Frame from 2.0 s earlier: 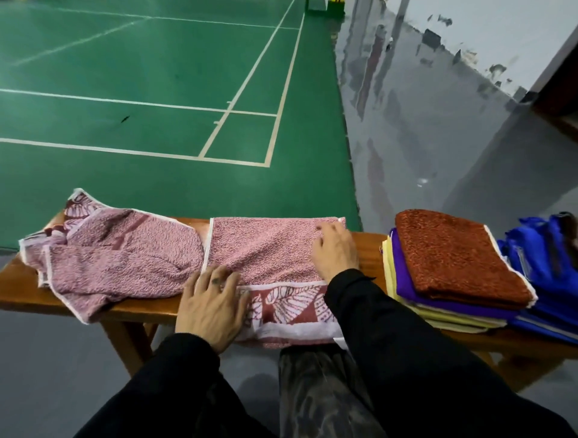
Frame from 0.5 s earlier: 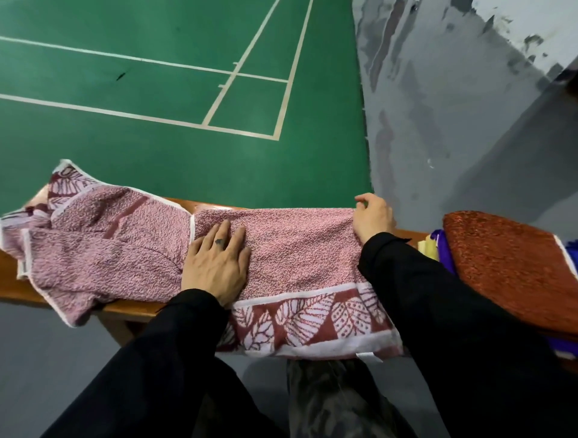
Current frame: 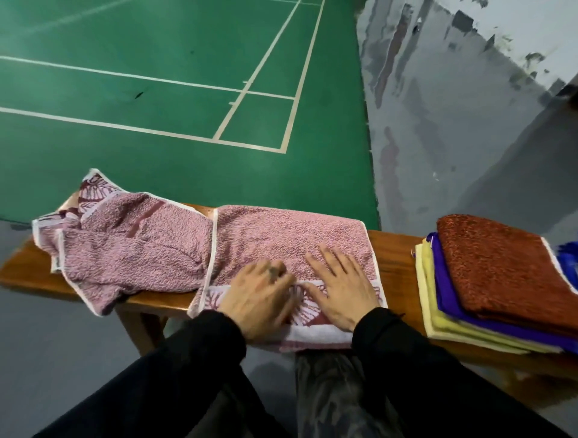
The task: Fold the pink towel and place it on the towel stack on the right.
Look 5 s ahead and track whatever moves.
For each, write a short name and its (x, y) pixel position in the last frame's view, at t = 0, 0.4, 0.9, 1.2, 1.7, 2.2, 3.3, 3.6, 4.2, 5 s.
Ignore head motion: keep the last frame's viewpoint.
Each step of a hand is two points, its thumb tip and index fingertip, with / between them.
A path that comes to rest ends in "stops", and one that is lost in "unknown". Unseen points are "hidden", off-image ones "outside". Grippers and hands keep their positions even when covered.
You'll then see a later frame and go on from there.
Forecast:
pink towel with leaf border: (289, 266) (291, 272) (301, 272) (301, 272) (303, 277) (299, 278) (304, 286) (304, 285) (308, 287) (309, 308)
left hand: (297, 299)/(288, 279) (257, 341)/(263, 299) (240, 321)/(244, 307) (319, 372)/(306, 331) (309, 320)/(301, 320) (311, 332)/(300, 327) (264, 347)/(255, 326) (254, 332)/(254, 321) (236, 322)/(241, 313) (211, 366)/(217, 348)
right hand: (306, 282)/(311, 250) (319, 257)/(328, 233) (350, 328)/(343, 300) (351, 298)/(349, 292) (338, 328)/(331, 328) (346, 290)/(332, 284) (365, 344)/(358, 319) (370, 344)/(359, 320) (386, 322)/(379, 314) (396, 365)/(387, 354)

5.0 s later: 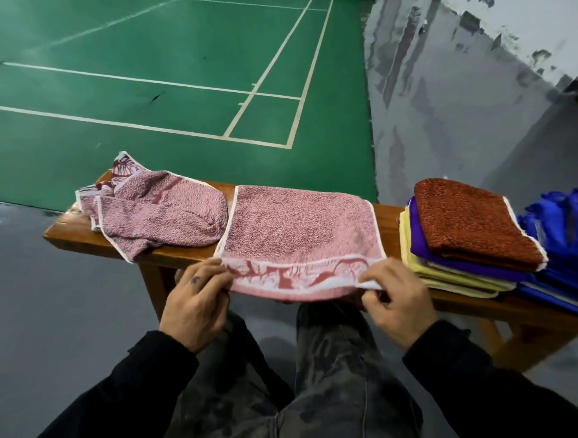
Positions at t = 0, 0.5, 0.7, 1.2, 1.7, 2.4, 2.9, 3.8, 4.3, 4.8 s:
pink towel with leaf border: (301, 241) (301, 247) (294, 250) (290, 246) (283, 195) (294, 251) (299, 254) (295, 245) (296, 245) (301, 248)
left hand: (224, 282)/(229, 274) (228, 263)/(222, 257) (231, 245)/(214, 247) (209, 218)/(214, 199) (185, 161)/(187, 157) (215, 286)/(219, 274) (240, 228)/(233, 217) (228, 213)/(224, 218) (284, 249)/(271, 222) (252, 234)/(228, 216)
right hand: (369, 284)/(363, 277) (357, 261)/(365, 239) (353, 248)/(373, 240) (367, 202)/(372, 185) (376, 163)/(372, 162) (371, 274)/(364, 260) (361, 228)/(357, 227) (357, 202)/(357, 204) (313, 239)/(321, 215) (343, 232)/(362, 212)

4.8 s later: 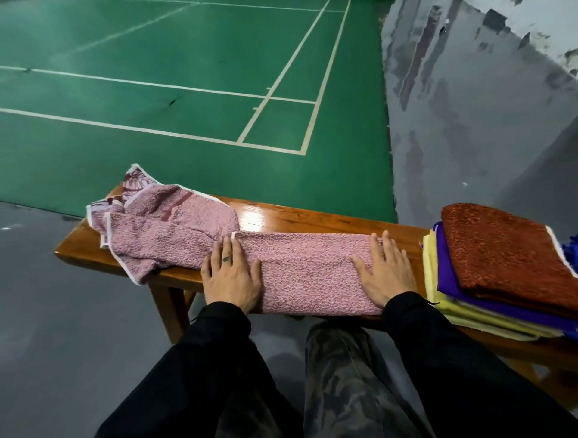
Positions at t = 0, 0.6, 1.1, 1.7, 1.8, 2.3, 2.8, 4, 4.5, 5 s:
pink towel with leaf border: (309, 274) (299, 275) (345, 259) (344, 267) (344, 268) (367, 255) (507, 247) stops
pink towel with leaf border: (161, 228) (161, 228) (161, 228) (161, 228) (161, 228) (161, 228) (161, 228) (165, 225) (245, 244) (269, 209)
left hand: (257, 259)/(233, 238) (234, 281)/(231, 278) (351, 247)/(351, 235) (396, 332)/(389, 297) (357, 300)/(348, 277) (346, 256)/(355, 254) (486, 248)/(462, 208) (225, 254)/(209, 240) (248, 221)/(254, 235) (244, 188)/(255, 210)
right hand: (355, 257)/(376, 234) (372, 241)/(376, 229) (388, 237)/(397, 224) (368, 256)/(386, 241) (362, 262)/(387, 255) (387, 224)/(408, 217) (541, 233)/outside (329, 250)/(324, 238) (274, 266)/(267, 251) (310, 162)/(313, 144)

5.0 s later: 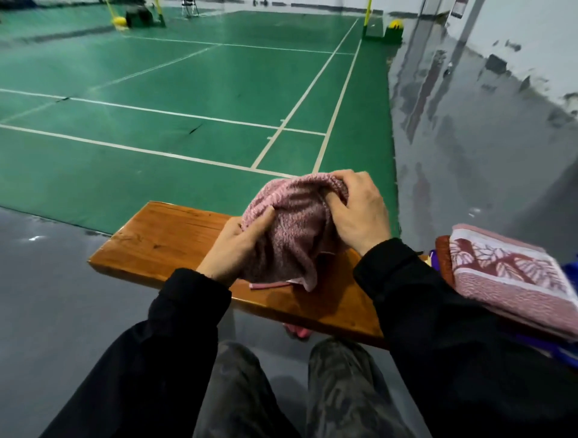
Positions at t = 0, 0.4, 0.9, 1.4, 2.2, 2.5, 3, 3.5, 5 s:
pink towel with leaf border: (291, 230) (293, 244) (310, 252) (346, 283) (326, 295) (300, 291) (302, 310) (309, 291) (286, 301)
left hand: (275, 212)/(282, 230) (275, 193)/(282, 191) (271, 205)/(243, 195) (310, 262)/(310, 235) (257, 256)/(307, 270) (259, 210)/(282, 213) (242, 225)/(258, 231) (222, 209)/(236, 193) (258, 280)/(252, 268)
right hand: (329, 192)/(332, 177) (281, 293)/(319, 217) (349, 208)/(332, 206) (321, 187)/(317, 192) (349, 207)/(313, 214) (324, 248)/(316, 244) (364, 196)/(364, 206) (394, 173)/(391, 184) (325, 267)/(351, 252)

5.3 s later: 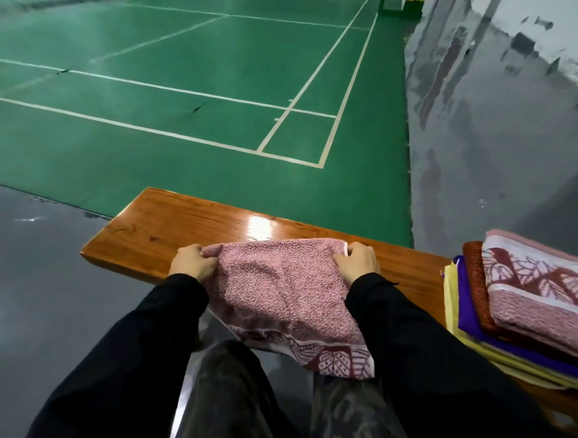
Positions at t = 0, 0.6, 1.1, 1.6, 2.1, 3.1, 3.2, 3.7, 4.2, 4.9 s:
pink towel with leaf border: (284, 298) (270, 156) (300, 293) (305, 291) (305, 286) (308, 284) (308, 289) (323, 296) (319, 289) (320, 291)
left hand: (214, 262)/(205, 257) (146, 95)/(145, 79) (227, 349)/(240, 339) (240, 309)/(236, 302) (252, 240)/(255, 224) (255, 218)/(250, 221) (261, 219)/(254, 223) (259, 236)/(254, 234) (264, 221)/(256, 224) (268, 224)/(259, 229)
right hand: (337, 255)/(343, 260) (413, 113)/(416, 96) (398, 353)/(380, 343) (360, 304)/(368, 310) (351, 241)/(354, 232) (369, 225)/(370, 227) (363, 232)/(365, 230) (364, 251)/(366, 246) (373, 237)/(373, 245) (371, 229)/(379, 235)

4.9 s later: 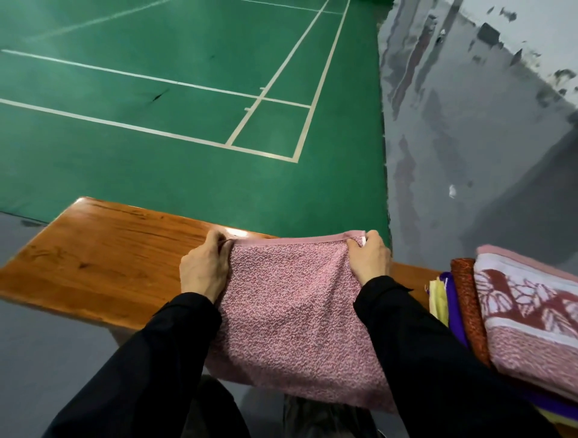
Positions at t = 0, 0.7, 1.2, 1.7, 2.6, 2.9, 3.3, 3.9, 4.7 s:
pink towel with leaf border: (294, 316) (285, 312) (292, 331) (294, 349) (281, 224) (287, 320) (287, 318) (286, 307) (284, 312)
left hand: (229, 239)/(219, 245) (213, 301)/(193, 304) (211, 330)/(194, 294) (203, 339)/(204, 307) (124, 228)/(125, 211) (191, 385)/(204, 352) (224, 290)/(225, 276) (223, 263)/(218, 263) (230, 303)/(205, 283)
right hand: (350, 239)/(359, 244) (357, 297)/(374, 294) (370, 306)/(370, 281) (356, 308)/(350, 285) (425, 233)/(414, 214) (380, 369)/(361, 354) (355, 290)/(349, 271) (356, 263)/(360, 264) (329, 296)/(335, 268)

